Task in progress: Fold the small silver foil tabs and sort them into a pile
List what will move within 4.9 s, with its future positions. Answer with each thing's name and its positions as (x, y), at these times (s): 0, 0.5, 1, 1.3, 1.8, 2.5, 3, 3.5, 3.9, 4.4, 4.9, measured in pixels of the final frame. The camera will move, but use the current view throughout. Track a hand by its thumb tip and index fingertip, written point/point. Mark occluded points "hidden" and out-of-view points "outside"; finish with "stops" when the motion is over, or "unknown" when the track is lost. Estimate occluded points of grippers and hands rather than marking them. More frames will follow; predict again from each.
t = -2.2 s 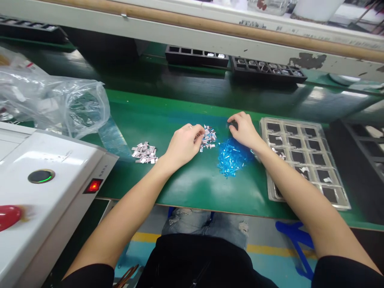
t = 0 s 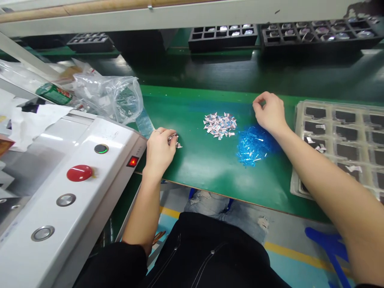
small silver foil tab: hidden (177, 137) (221, 114) (234, 114) (237, 115) (237, 121) (233, 117) hidden hidden hidden hidden
left hand: (175, 137)/(178, 135) (175, 137)/(174, 139) (225, 116)/(217, 115) (238, 116)/(232, 114) (237, 119)/(233, 118) (239, 123)/(233, 120) (232, 117)/(233, 119) (219, 125)/(222, 128) (172, 127)/(171, 124) (168, 133)/(169, 133) (173, 128)/(174, 129)
right hand: (252, 104)/(251, 105) (255, 103)/(253, 104) (248, 101)/(248, 104) (244, 107)/(246, 109) (240, 111)/(239, 114) (236, 119)/(230, 112) (241, 112)/(235, 106) (253, 110)/(249, 104) (253, 109)/(248, 109) (250, 106)/(249, 109) (255, 107)/(251, 107)

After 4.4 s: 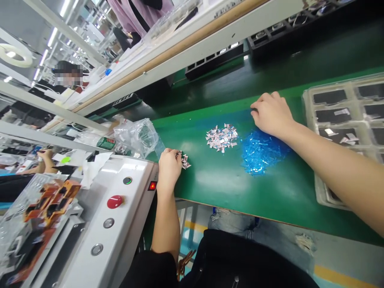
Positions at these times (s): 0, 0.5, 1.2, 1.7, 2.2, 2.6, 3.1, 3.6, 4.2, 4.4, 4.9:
small silver foil tab: hidden (180, 149) (235, 130) (228, 125) (229, 126) (231, 126) (231, 126) (222, 134) hidden hidden hidden
left hand: (178, 154)/(180, 153) (180, 149)/(181, 150) (236, 129)/(237, 129) (233, 126)/(228, 128) (234, 128)/(228, 130) (235, 128)/(229, 130) (234, 130)/(232, 129) (218, 139)/(223, 139) (181, 148)/(181, 148) (181, 152)/(183, 152) (179, 152)/(181, 152)
right hand: (248, 110)/(249, 112) (254, 109)/(252, 110) (257, 107)/(254, 111) (232, 120)/(230, 121) (231, 124)/(230, 126) (233, 123)/(226, 118) (230, 127)/(226, 126) (256, 102)/(250, 104) (253, 111)/(250, 107) stops

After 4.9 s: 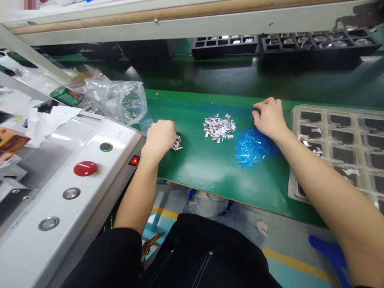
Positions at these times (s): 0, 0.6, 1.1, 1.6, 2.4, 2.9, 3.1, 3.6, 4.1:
small silver foil tab: hidden (208, 115) (229, 122) (231, 120) (230, 123) hidden hidden hidden hidden
small silver foil tab: hidden hidden hidden hidden hidden hidden hidden (182, 129) (228, 121)
left hand: (172, 132)/(172, 133) (206, 116)/(209, 117) (230, 124)/(229, 123) (231, 123)/(229, 123) (231, 125)/(230, 124) (195, 125)/(198, 124) (177, 136)/(179, 135) (183, 131)/(182, 132) (228, 125)/(227, 125)
right hand: (252, 111)/(251, 108) (254, 111)/(251, 109) (246, 108)/(244, 110) (234, 118)/(234, 121) (232, 123)/(226, 117) (232, 124)/(226, 124) (239, 117)/(230, 118) (251, 113)/(248, 107) (253, 112)/(249, 110)

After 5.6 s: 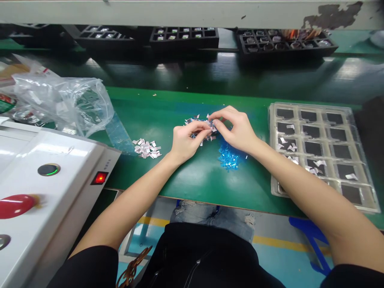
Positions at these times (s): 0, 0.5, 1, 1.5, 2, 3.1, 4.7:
left hand: (209, 130)/(210, 130) (209, 131)/(209, 130) (206, 131)/(209, 128) (201, 129)/(206, 129) (201, 128)/(206, 130) (199, 123)/(205, 125) (159, 144)/(165, 145)
right hand: (214, 121)/(209, 123) (213, 127)/(206, 124) (212, 126)/(204, 125) (223, 109)/(219, 111) (274, 132)/(272, 120) (234, 110)/(231, 108) unknown

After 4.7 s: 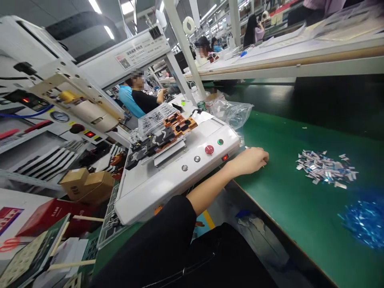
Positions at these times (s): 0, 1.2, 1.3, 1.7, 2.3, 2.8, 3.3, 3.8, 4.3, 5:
small silver foil tab: hidden (351, 157) (353, 159) (351, 162) (349, 165) (351, 169) (353, 171) (351, 172) (352, 172) hidden
left hand: (263, 160)/(266, 163) (359, 160)/(343, 158) (363, 162)/(345, 161) unknown

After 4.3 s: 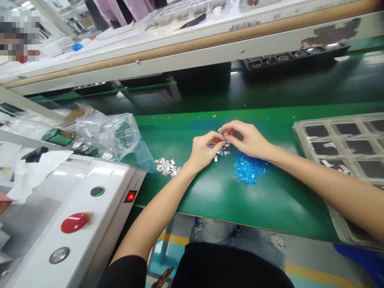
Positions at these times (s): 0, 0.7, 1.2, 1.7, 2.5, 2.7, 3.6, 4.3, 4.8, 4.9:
small silver foil tab: hidden hidden (186, 153) (220, 135) (218, 134) (219, 135) (223, 138) (223, 140) stops
left hand: (226, 142)/(224, 141) (170, 162)/(172, 160) (186, 152)/(183, 152) (223, 136)/(217, 135) (219, 135)/(215, 136) (220, 137)/(215, 138) (222, 141)/(219, 144) stops
right hand: (225, 137)/(219, 134) (224, 132)/(221, 131) (237, 121)/(237, 115) (241, 123)/(238, 122) (243, 120)/(241, 121) (234, 122)/(232, 122) (225, 135)/(223, 139) (224, 138)/(216, 132) (226, 129)/(221, 127) (228, 125)/(224, 125)

